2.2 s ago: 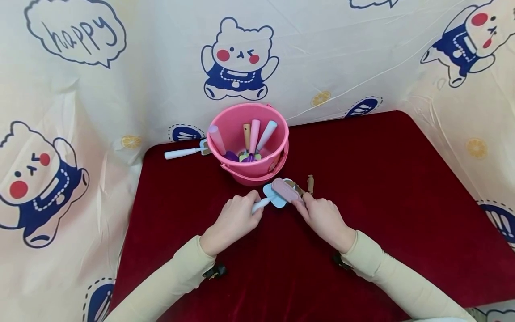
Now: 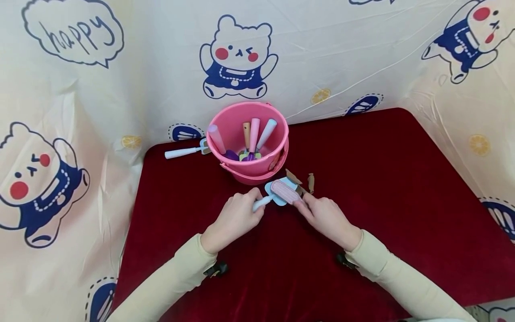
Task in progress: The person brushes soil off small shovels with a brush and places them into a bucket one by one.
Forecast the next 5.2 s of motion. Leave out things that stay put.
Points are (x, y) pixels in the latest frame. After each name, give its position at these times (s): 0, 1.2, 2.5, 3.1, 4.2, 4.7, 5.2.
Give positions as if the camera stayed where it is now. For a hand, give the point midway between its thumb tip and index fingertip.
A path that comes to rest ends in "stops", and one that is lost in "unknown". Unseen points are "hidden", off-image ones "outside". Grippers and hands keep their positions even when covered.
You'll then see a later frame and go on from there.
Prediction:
light blue pointed shovel: (270, 198) (269, 195) (269, 195) (256, 185) (242, 156) (235, 151) (234, 155)
pink cleaning brush: (291, 196) (292, 195) (295, 189) (310, 178) (307, 184) (309, 188) (307, 189)
left hand: (254, 206) (253, 203) (254, 204) (237, 198) (226, 160) (232, 147) (212, 150)
right hand: (295, 207) (295, 206) (299, 200) (315, 193) (312, 200) (312, 204) (310, 205)

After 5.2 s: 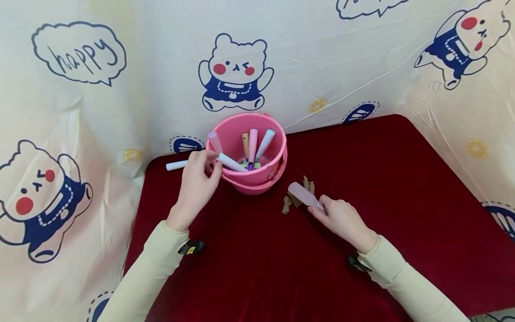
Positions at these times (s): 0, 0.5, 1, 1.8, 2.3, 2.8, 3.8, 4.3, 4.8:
light blue square shovel: (185, 164) (185, 164) (193, 161) (193, 170) (185, 183) (196, 211) (249, 212) (255, 206) (260, 207)
pink cleaning brush: (306, 197) (302, 199) (296, 204) (297, 200) (297, 197) (296, 197) (281, 206) (284, 202) (284, 201)
left hand: (211, 160) (182, 168) (177, 163) (181, 177) (174, 192) (184, 220) (236, 222) (243, 218) (248, 217)
right hand: (310, 213) (305, 214) (300, 218) (300, 214) (300, 212) (300, 212) (288, 219) (286, 214) (287, 213)

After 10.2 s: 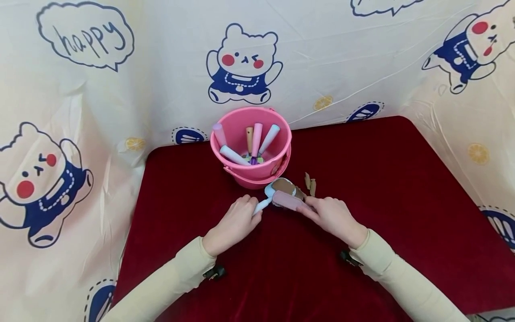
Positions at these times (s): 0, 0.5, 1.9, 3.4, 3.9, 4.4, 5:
pink cleaning brush: (292, 203) (294, 201) (293, 193) (299, 194) (296, 197) (297, 196) (291, 201)

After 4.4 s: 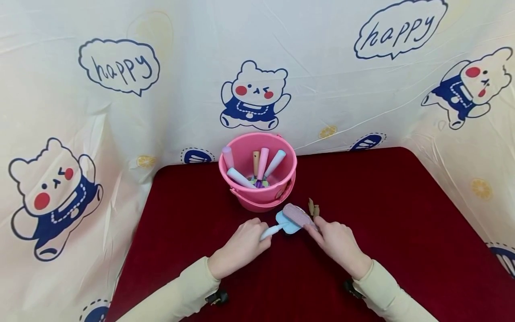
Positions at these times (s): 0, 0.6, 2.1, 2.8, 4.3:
pink cleaning brush: (301, 218) (296, 222) (298, 218) (295, 219) (315, 209)
right hand: (304, 233) (302, 233) (302, 233) (302, 231) (317, 223)

